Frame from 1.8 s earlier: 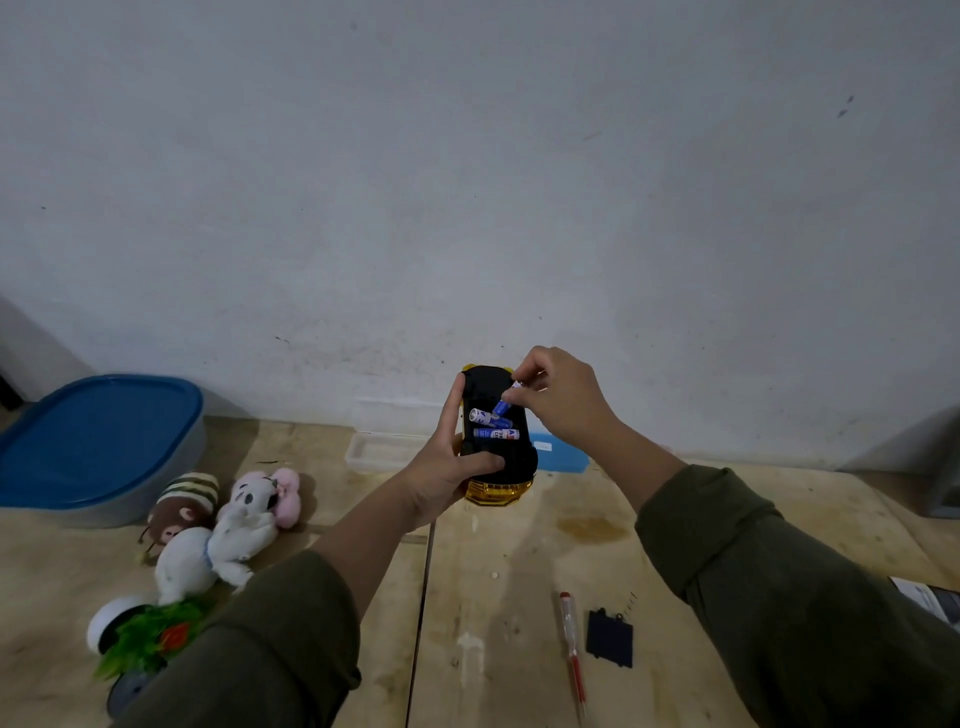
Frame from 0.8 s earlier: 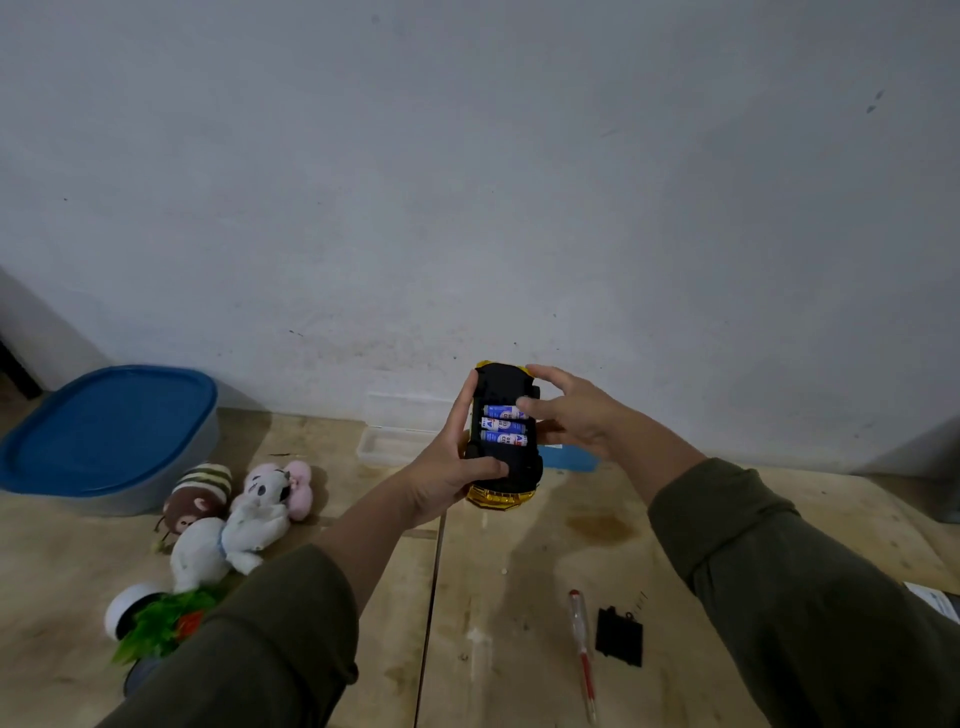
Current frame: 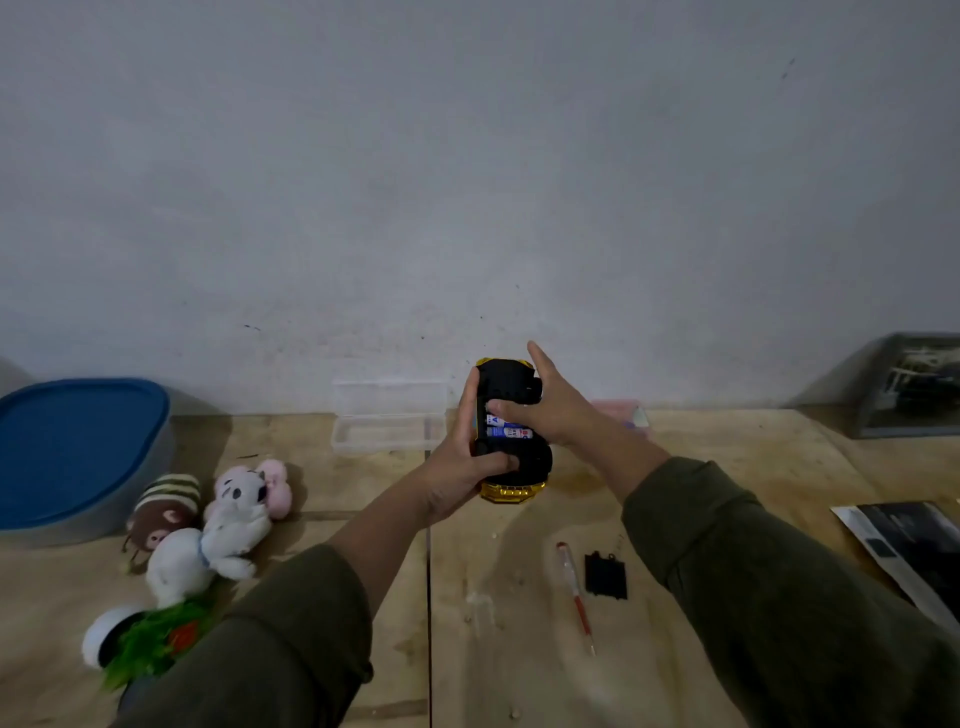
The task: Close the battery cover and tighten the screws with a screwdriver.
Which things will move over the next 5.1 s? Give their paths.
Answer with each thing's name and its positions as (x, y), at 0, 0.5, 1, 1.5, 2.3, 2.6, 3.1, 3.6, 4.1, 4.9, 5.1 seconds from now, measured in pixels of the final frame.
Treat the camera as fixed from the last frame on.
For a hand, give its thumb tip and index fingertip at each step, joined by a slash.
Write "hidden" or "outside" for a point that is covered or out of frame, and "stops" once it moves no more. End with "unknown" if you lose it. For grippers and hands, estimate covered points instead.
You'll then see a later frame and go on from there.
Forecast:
yellow toy car: (511, 431) (526, 508) (515, 559) (546, 574) (554, 542) (559, 544) (551, 532) (551, 531) (556, 531) (560, 546) (551, 546)
blue AA battery: (506, 408) (521, 489) (510, 542) (540, 557) hidden hidden hidden hidden hidden hidden hidden
black battery cover: (605, 575) (605, 575) (602, 573) (615, 573) (562, 534) (565, 537) (558, 526) (558, 525) (562, 526) (564, 545) (560, 547)
left hand: (519, 468)/(486, 370) (540, 553)/(498, 453) (528, 603)/(477, 513) (570, 620)/(510, 521) (571, 588)/(522, 486) (580, 589)/(529, 482) (573, 579)/(521, 476) (573, 577)/(521, 474) (580, 577)/(524, 472) (584, 566)/(525, 484) (549, 541)/(515, 485)
right hand: (486, 403)/(528, 343) (556, 464)/(582, 420) (600, 591)/(590, 518) (618, 562)/(607, 503) (556, 516)/(527, 464) (562, 517)/(527, 466) (553, 505)/(522, 459) (551, 506)/(517, 455) (556, 507)/(518, 448) (554, 526)/(515, 460) (547, 532)/(513, 449)

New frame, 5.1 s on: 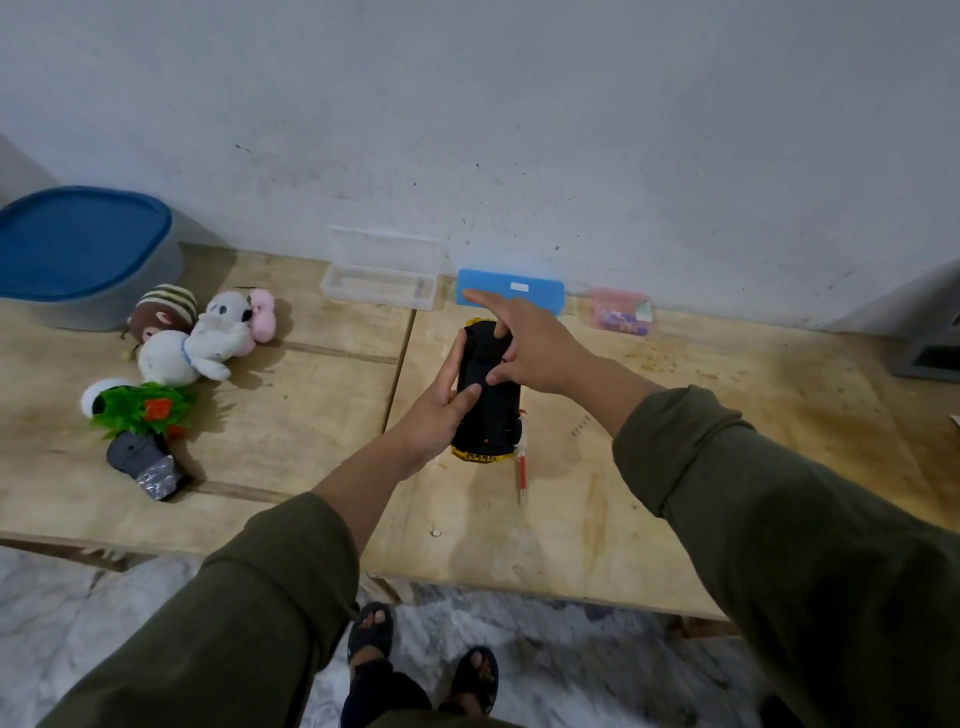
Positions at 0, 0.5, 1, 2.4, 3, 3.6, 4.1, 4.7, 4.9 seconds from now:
yellow toy car: (487, 390) (477, 380) (480, 381) (450, 420) (469, 408) (477, 402) (486, 396) (483, 393) (482, 390)
black battery cover: (489, 386) (478, 374) (481, 374) (451, 418) (472, 404) (480, 397) (488, 390) (484, 387) (483, 384)
red and clear screwdriver: (521, 465) (521, 465) (521, 465) (526, 443) (528, 342) (516, 325) (502, 321) (502, 317) (496, 309)
left hand: (485, 383)/(465, 329) (472, 381)/(448, 317) (476, 376)/(450, 319) (444, 411)/(421, 363) (466, 400)/(444, 348) (473, 391)/(447, 342) (483, 386)/(456, 339) (482, 383)/(452, 335) (483, 379)/(454, 328)
right hand: (487, 376)/(465, 290) (485, 356)/(511, 273) (482, 346)/(516, 292) (523, 424)/(521, 379) (534, 333)/(557, 298) (514, 314)/(526, 275) (475, 291)/(494, 278) (479, 271)/(489, 273) (484, 268)/(468, 249)

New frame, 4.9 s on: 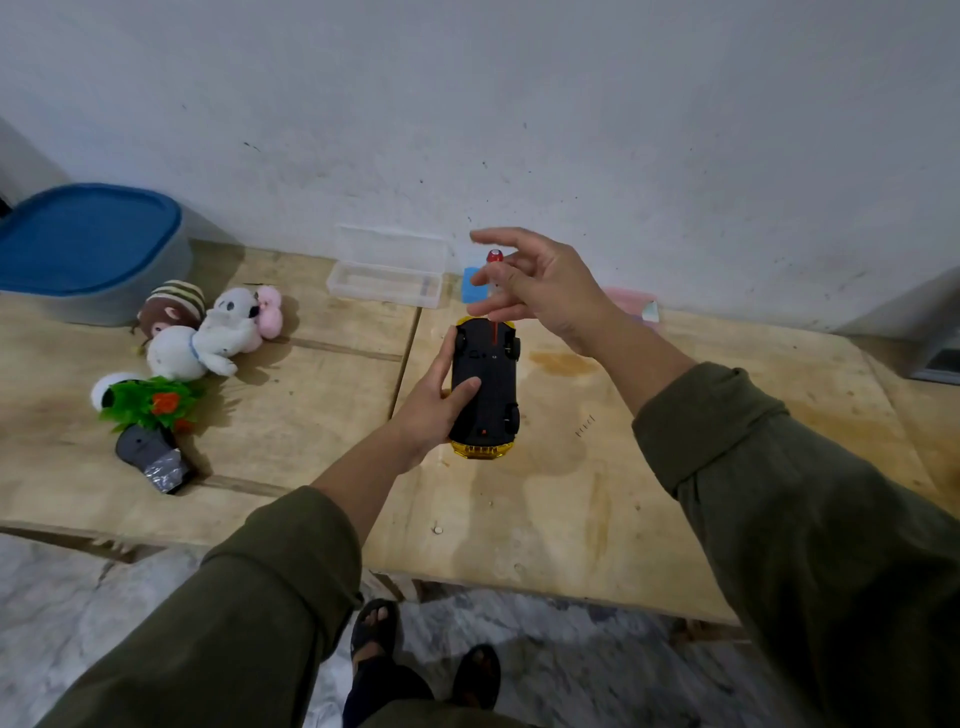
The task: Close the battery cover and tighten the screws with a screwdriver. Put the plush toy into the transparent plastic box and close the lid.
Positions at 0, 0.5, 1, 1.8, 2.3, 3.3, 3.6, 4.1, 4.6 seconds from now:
yellow toy car: (485, 387) (485, 385) (494, 384) (488, 391) (484, 400) (456, 439) (456, 453) (455, 436) (455, 436)
red and clear screwdriver: (495, 305) (496, 299) (498, 294) (511, 301) (506, 345) (499, 402) (498, 413) (465, 315) (405, 271)
left hand: (485, 376)/(458, 326) (478, 374)/(452, 324) (498, 370)/(488, 318) (487, 384)/(458, 327) (499, 404)/(430, 323) (479, 449)/(407, 377) (488, 466)/(415, 395) (406, 382)/(348, 308) (328, 287)/(320, 209)
right hand: (487, 266)/(471, 246) (479, 279)/(480, 261) (478, 273)/(464, 222) (489, 273)/(514, 270) (445, 349)/(479, 281) (480, 409)/(479, 381) (481, 419)/(477, 398) (431, 329)/(449, 302) (341, 289)/(353, 260)

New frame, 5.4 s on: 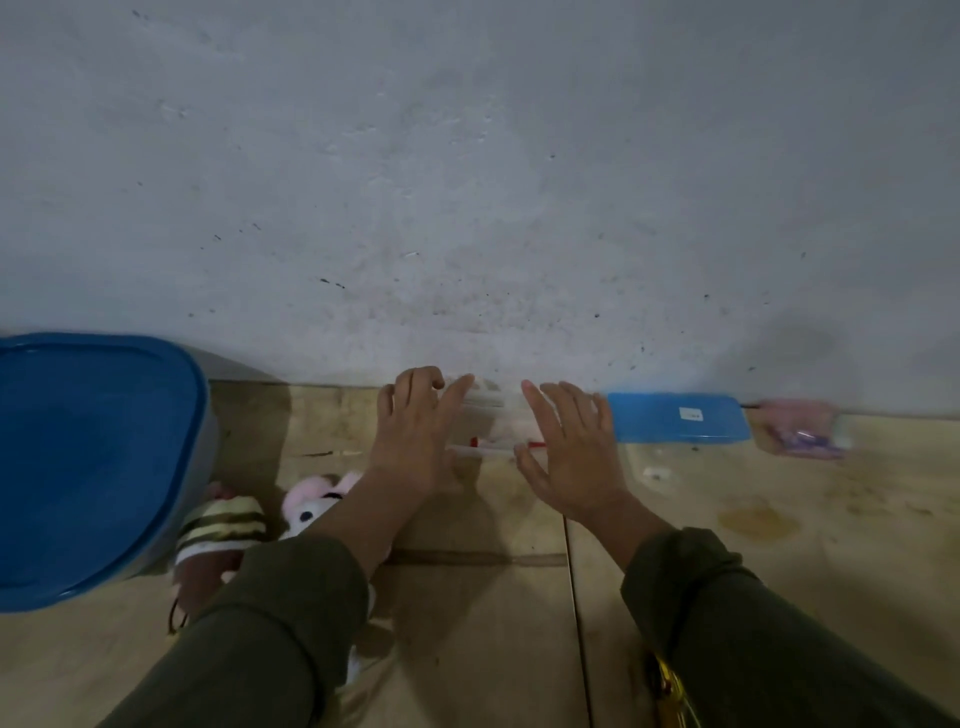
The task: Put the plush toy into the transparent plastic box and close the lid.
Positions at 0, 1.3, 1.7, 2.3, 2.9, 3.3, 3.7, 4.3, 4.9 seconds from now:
small clear hinged case: (498, 420) (516, 410) stops
blue plastic box lid: (75, 462) (75, 462) (22, 465) outside outside outside outside outside outside
bunch of plush toys: (273, 528) (273, 528) (273, 528) (273, 528) (273, 528) (273, 528) (273, 528) (284, 560) (306, 534)
left hand: (468, 442)/(469, 369) (100, 638)/(38, 535) outside outside outside outside outside (238, 602)/(245, 527) (262, 519)/(270, 469)
right hand: (514, 447)/(529, 394) (233, 560)/(219, 474) (107, 577)/(100, 512) (55, 586)/(37, 566) outside outside outside (258, 704)/(288, 516) (302, 646)/(293, 533)

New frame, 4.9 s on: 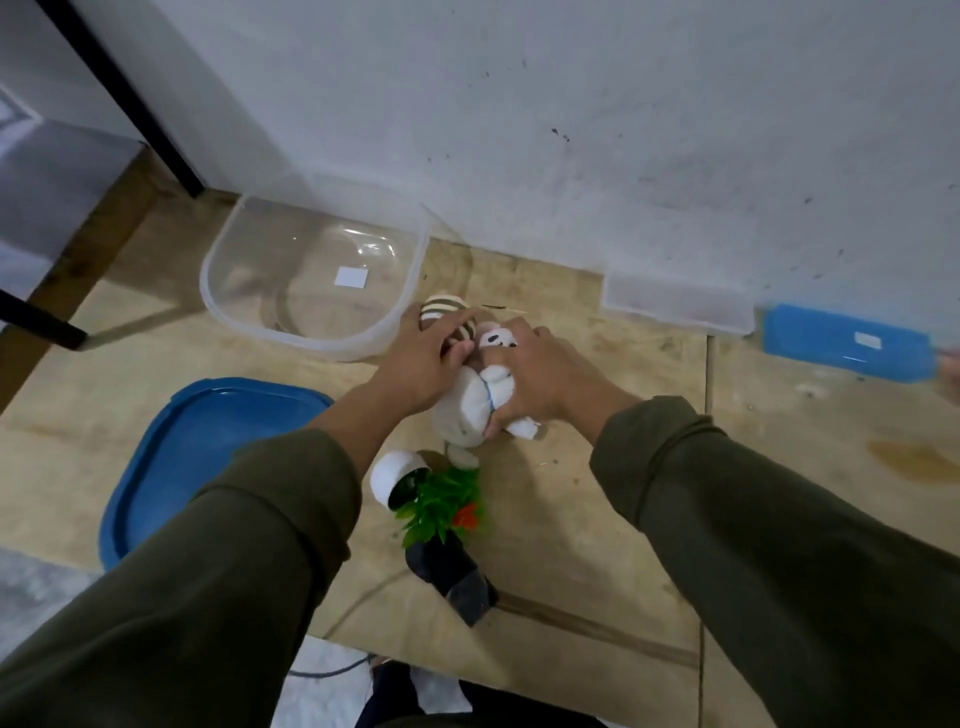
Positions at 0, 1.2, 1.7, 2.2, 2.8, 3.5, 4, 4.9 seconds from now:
blue plastic box lid: (210, 473) (210, 473) (210, 473) (210, 473) (210, 473) (210, 473) (210, 473) (210, 526)
bunch of plush toys: (477, 369) (363, 279) (354, 267) (345, 253) stops
small artificial plant in white pot: (426, 495) (426, 495) (426, 495) (426, 495) (413, 450) (248, 244) (220, 279) (220, 279)
dark gray sock: (451, 575) (451, 575) (451, 575) (451, 575) (460, 497) (313, 302) (328, 318) (328, 318)
left hand: (465, 333)/(472, 299) (323, 242)/(323, 198) (300, 224)/(312, 194) (415, 527)/(447, 455) (426, 477)/(395, 398) (278, 276)/(248, 215) (295, 324)/(279, 241) (154, 502)/(122, 467)
right hand: (483, 433)/(478, 356) (344, 306)/(352, 239) (364, 271)/(375, 203) (438, 586)/(491, 451) (462, 527)/(488, 451) (318, 313)/(327, 266) (308, 323)/(331, 286) (231, 534)/(290, 452)

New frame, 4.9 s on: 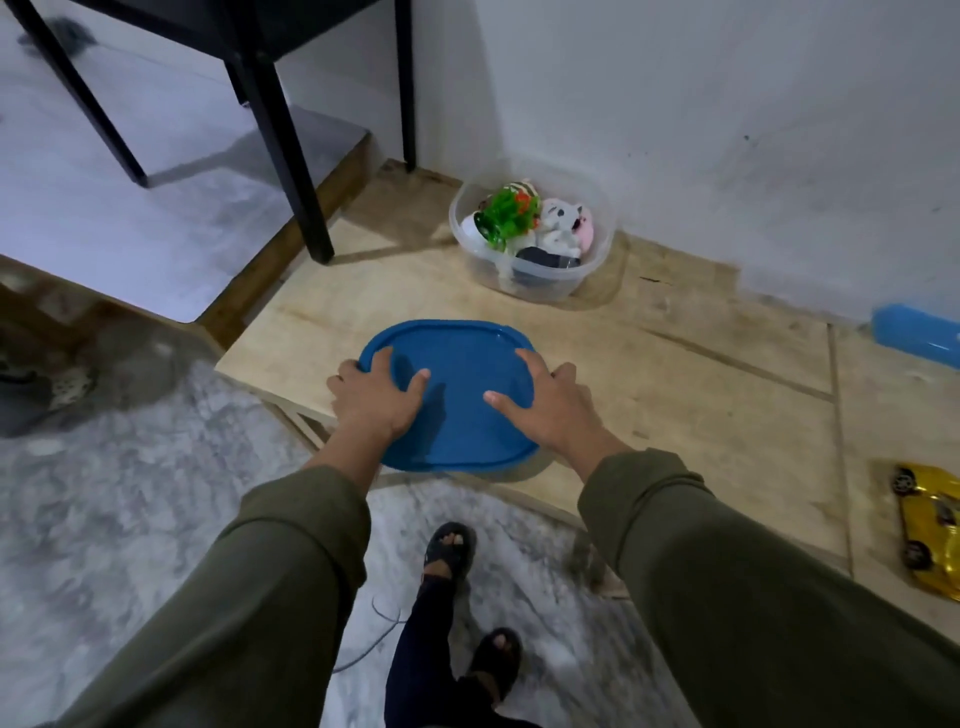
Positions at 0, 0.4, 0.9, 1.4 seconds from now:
blue plastic box lid: (451, 395) (475, 289) (534, 219) (533, 217)
left hand: (420, 365)/(383, 343) (433, 272)/(413, 254) (514, 219)/(494, 191) (525, 208)/(506, 168)
right hand: (487, 392)/(519, 347) (524, 301)/(558, 267) (560, 230)/(601, 208) (542, 221)/(591, 196)

